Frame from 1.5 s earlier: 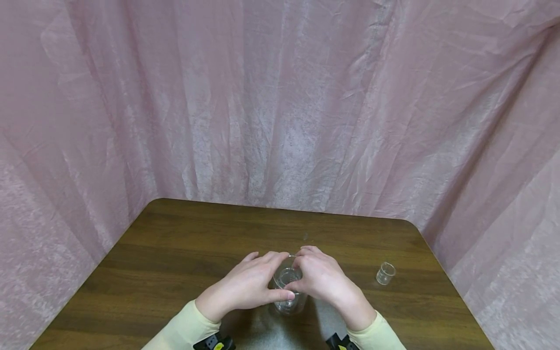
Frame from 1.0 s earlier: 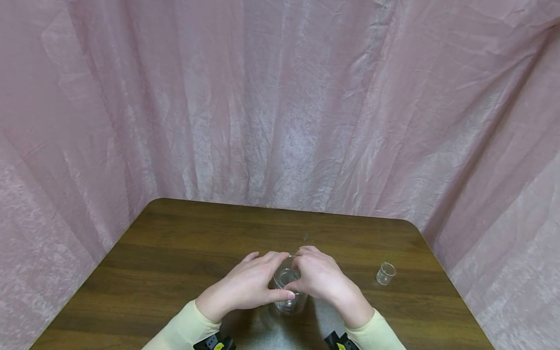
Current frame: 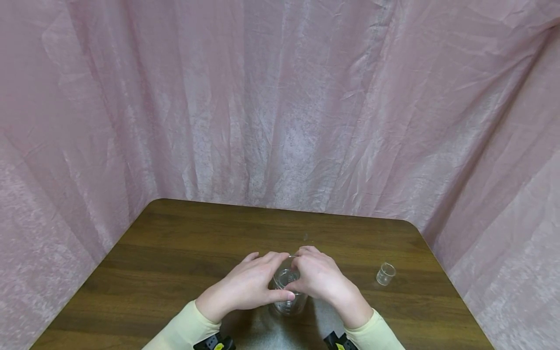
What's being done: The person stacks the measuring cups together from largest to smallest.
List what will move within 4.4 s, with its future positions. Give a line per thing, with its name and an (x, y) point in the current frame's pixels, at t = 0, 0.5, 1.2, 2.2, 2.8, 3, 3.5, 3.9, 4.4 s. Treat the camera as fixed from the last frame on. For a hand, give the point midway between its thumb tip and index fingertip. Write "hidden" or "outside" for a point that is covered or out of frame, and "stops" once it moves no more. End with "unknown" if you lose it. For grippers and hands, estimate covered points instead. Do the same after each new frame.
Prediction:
right hand: (287, 284) (287, 283) (286, 283) (289, 274) (292, 271) (293, 271) (296, 269) (298, 267) (306, 264)

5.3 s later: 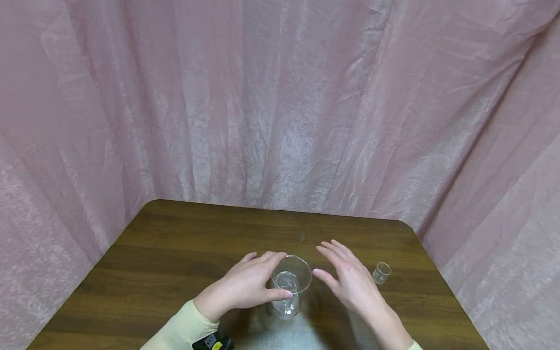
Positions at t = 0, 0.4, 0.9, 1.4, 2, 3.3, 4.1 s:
right hand: (313, 259) (319, 256) (326, 255) (331, 255) (341, 255) (353, 253) (362, 253)

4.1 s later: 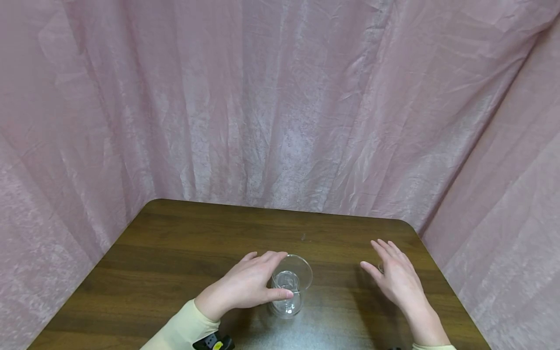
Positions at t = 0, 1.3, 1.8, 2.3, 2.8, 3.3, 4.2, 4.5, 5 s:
right hand: (363, 252) (370, 257) (373, 259) (374, 263) (375, 264) (377, 265) (379, 269) stops

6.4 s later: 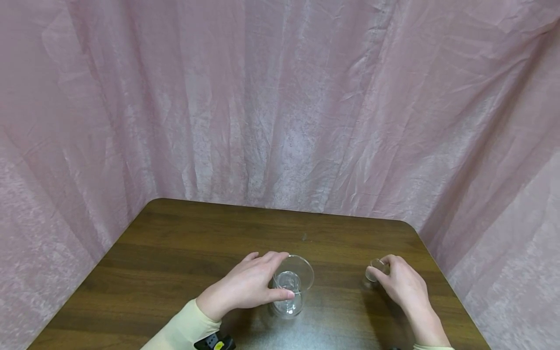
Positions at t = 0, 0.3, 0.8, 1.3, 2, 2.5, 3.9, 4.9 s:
smallest clear glass measuring cup: (375, 270) (371, 268) (364, 267) (358, 266) (350, 267) (342, 266) (328, 261) (314, 258)
right hand: (371, 264) (367, 263) (360, 262) (354, 262) (344, 262) (340, 262) (323, 258) (310, 258)

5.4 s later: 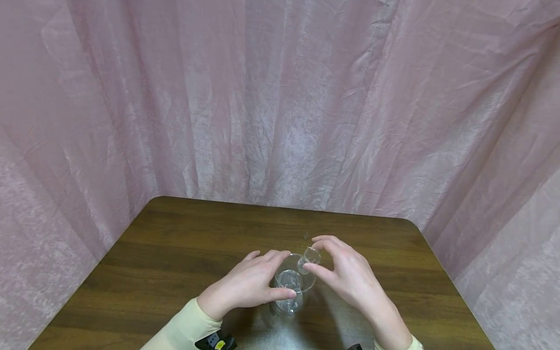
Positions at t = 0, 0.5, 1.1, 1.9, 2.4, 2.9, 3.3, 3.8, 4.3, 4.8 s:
smallest clear glass measuring cup: (309, 261) (303, 266) (299, 269) (296, 271) (294, 277) (293, 279) stops
right hand: (305, 258) (298, 264) (294, 266) (290, 266) (289, 272) (290, 275) (290, 279) stops

